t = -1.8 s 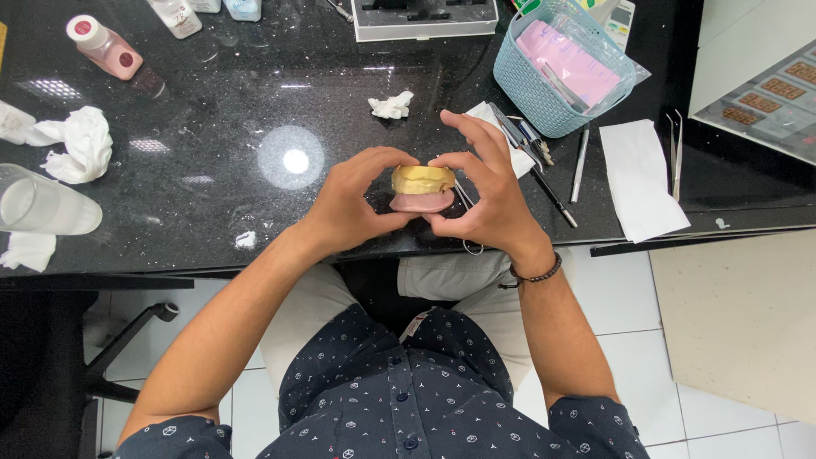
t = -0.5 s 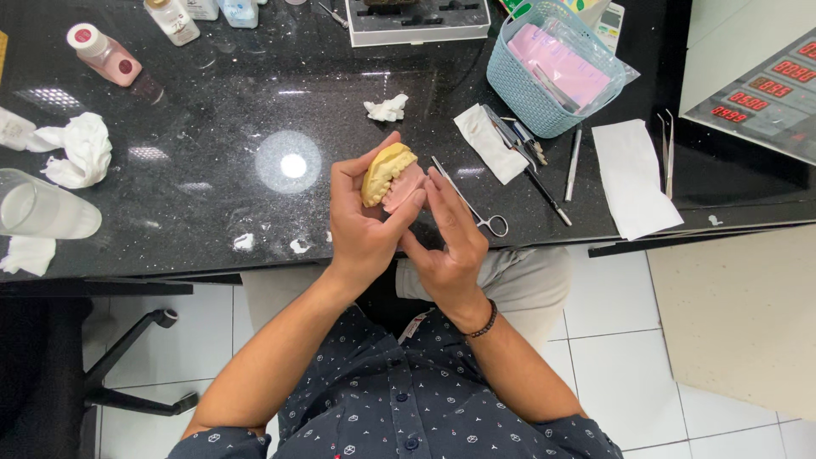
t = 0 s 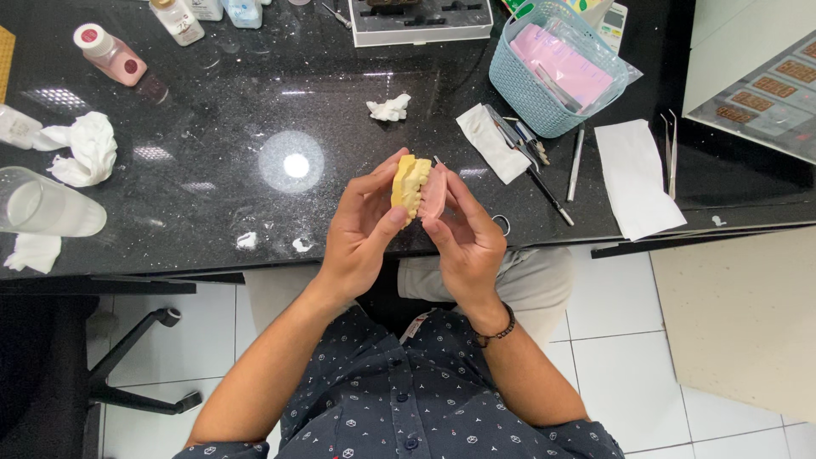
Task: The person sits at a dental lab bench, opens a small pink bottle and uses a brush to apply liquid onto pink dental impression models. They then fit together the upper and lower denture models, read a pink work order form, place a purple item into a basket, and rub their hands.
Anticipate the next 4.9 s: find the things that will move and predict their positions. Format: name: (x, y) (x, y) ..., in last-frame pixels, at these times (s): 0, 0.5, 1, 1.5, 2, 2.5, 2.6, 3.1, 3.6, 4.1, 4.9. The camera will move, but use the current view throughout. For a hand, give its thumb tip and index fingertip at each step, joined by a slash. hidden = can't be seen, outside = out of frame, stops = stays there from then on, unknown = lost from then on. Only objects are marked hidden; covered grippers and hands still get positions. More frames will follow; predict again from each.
yellow and pink dental model pair: (420, 189) (404, 210) (392, 212) (384, 227) (377, 226) (384, 231) (385, 234) (386, 238) (383, 249) stops
left hand: (402, 211)/(396, 167) (393, 243)/(379, 187) (368, 232)/(359, 193) (360, 244)/(371, 193) (352, 253)/(350, 204) (354, 255)/(357, 214) (357, 258)/(358, 217) (359, 267)/(358, 220) (356, 277)/(354, 233) (381, 287)/(359, 221) (390, 271)/(366, 227)
right hand: (428, 221)/(451, 174) (413, 246)/(435, 192) (388, 263)/(411, 222) (385, 271)/(396, 254) (378, 266)/(383, 255) (384, 272)/(393, 261) (386, 275)/(393, 263) (393, 277)/(398, 269) (396, 286)/(397, 278) (391, 280)/(390, 274) (409, 280)/(430, 267)

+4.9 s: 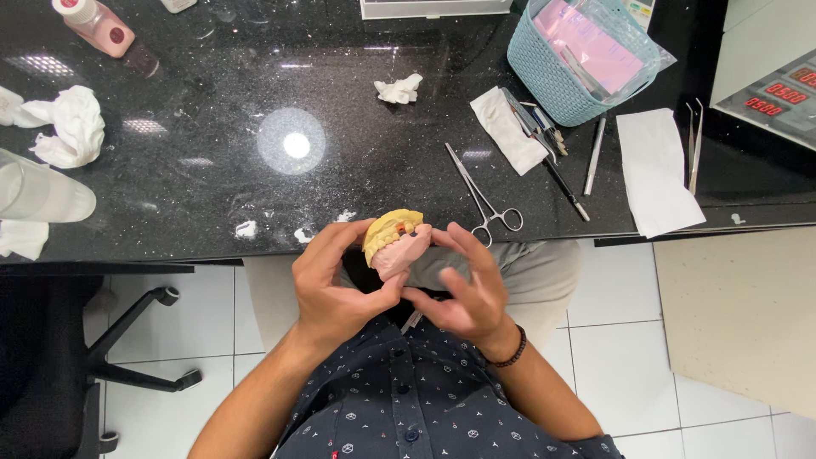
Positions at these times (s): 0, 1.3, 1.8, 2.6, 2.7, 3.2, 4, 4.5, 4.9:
yellow and pink dental model pair: (396, 244) (390, 306) (389, 307) (418, 271) (420, 269) (400, 270) (420, 302) (422, 303) (416, 305)
left hand: (398, 270)/(374, 223) (387, 325)/(363, 279) (379, 322)/(362, 279) (401, 291)/(398, 242) (404, 289)/(401, 240) (396, 296)/(406, 243) (424, 327)/(429, 268) (427, 326)/(431, 274) (422, 330)/(423, 273)
right hand: (417, 278)/(440, 267) (388, 301)/(383, 299) (371, 301)/(364, 296) (373, 295)/(366, 281) (373, 295)/(366, 280) (413, 282)/(410, 266) (416, 323)/(422, 270) (418, 322)/(425, 268) (422, 329)/(423, 278)

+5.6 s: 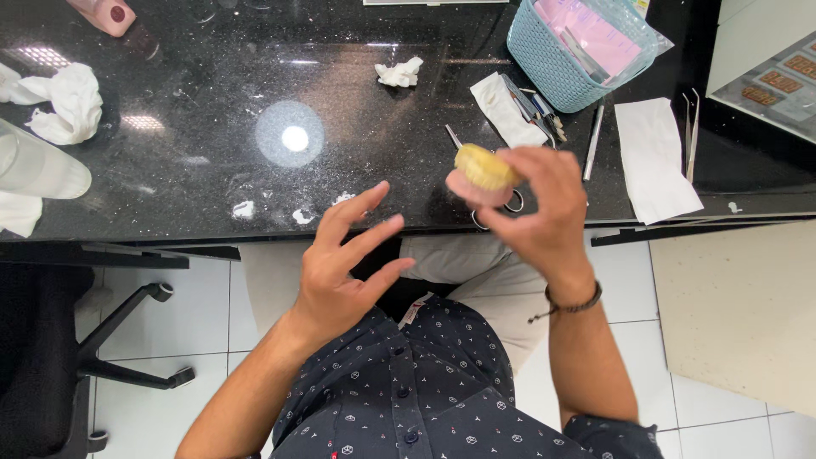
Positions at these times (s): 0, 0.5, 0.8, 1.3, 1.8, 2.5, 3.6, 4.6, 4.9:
yellow and pink dental model pair: (483, 175) (467, 35) (465, 29) (462, 38) (471, 40) stops
pink work order form with small bag attached: (587, 36) (587, 36) (587, 36) (587, 36) (567, 16) hidden (585, 27) (408, 180) (434, 228)
left hand: (409, 267)/(395, 231) (365, 256)/(358, 234) (345, 250)/(340, 229) (364, 248)/(358, 228) (365, 249)/(360, 227) (371, 245)/(367, 223) (363, 247)/(358, 227) (377, 229)/(362, 200) (398, 256)/(396, 243)
right hand: (481, 202)/(502, 160) (466, 57)/(485, 20) (473, 51)/(484, 13) (463, 71)/(476, 33) (547, 44)/(565, 15) (602, 26)/outside (630, 10)/(631, 13) (455, 195)/(435, 192) (470, 248)/(413, 221)

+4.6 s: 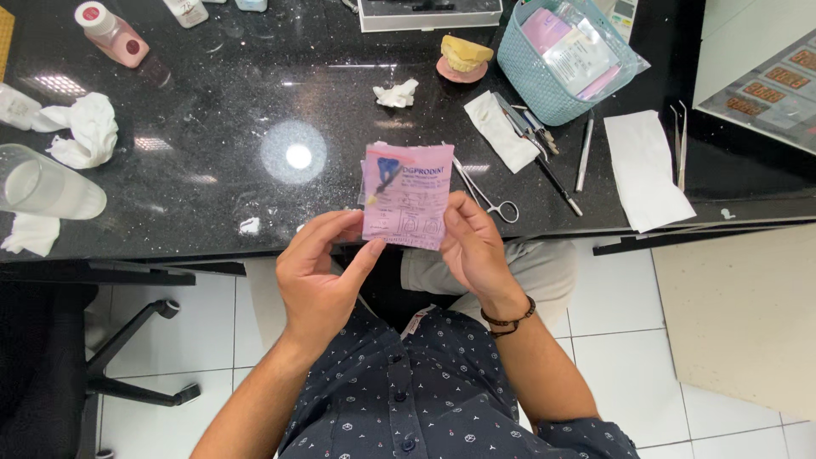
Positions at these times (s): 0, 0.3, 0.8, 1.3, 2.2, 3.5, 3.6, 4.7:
pink work order form with small bag attached: (407, 195) (433, 243) (424, 262) (429, 262) (433, 282) (420, 293) (420, 291) (415, 280)
left hand: (377, 243)/(362, 215) (398, 269)/(396, 256) (379, 286)/(374, 256) (372, 294)/(352, 252) (393, 328)/(375, 259) (378, 322)/(355, 256) (376, 323)/(350, 252) (379, 315)/(359, 243)
right hand: (452, 209)/(432, 206) (468, 260)/(412, 234) (457, 269)/(468, 234) (470, 269)/(494, 248) (482, 272)/(486, 265) (455, 322)/(460, 267) (455, 322)/(460, 267) (448, 323)/(454, 257)

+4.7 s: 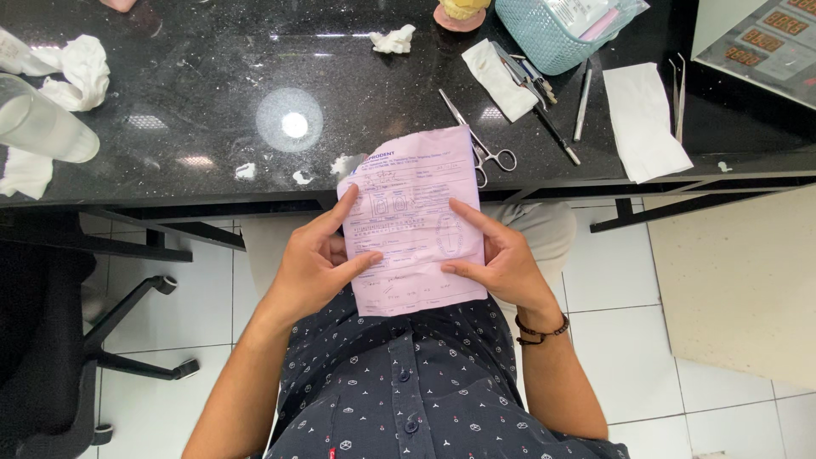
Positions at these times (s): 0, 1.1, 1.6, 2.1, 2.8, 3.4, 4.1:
pink work order form with small bag attached: (412, 224) (414, 234) (426, 242) (423, 263) (414, 252) (418, 253) (423, 249)
left hand: (376, 257)/(355, 186) (374, 258)/(355, 186) (380, 259)/(373, 201) (333, 214)/(364, 186) (345, 227)/(362, 210) (353, 230)/(361, 205) (377, 254)/(346, 188)
right hand: (446, 269)/(452, 204) (450, 273)/(454, 209) (454, 273)/(458, 214) (453, 285)/(451, 226) (451, 283)/(447, 228) (464, 244)/(465, 215) (468, 239)/(471, 208)

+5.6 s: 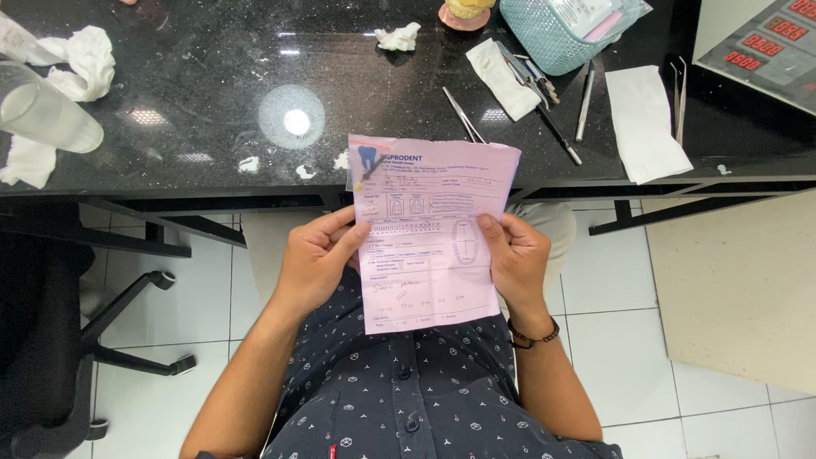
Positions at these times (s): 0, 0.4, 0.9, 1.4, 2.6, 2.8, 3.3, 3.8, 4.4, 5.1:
pink work order form with small bag attached: (430, 235) (427, 235) (431, 227) (426, 249) (471, 252) (459, 248) (455, 222) (454, 222) (431, 222) (458, 239)
left hand: (366, 231)/(375, 212) (362, 252)/(364, 228) (363, 252)/(365, 231) (334, 227)/(348, 212) (413, 322)/(396, 312) (406, 265)/(399, 232) (420, 214)/(433, 159) (419, 207)/(427, 151) (396, 203)/(416, 174) (407, 242)/(400, 197)
right hand: (483, 219)/(477, 216) (480, 221)/(476, 217) (482, 220)/(478, 217) (476, 224)/(470, 219) (505, 231)/(507, 229) (499, 230)/(502, 226) (499, 230)/(500, 226) (499, 231)/(501, 227) (407, 301)/(418, 262) (495, 231)/(485, 213)

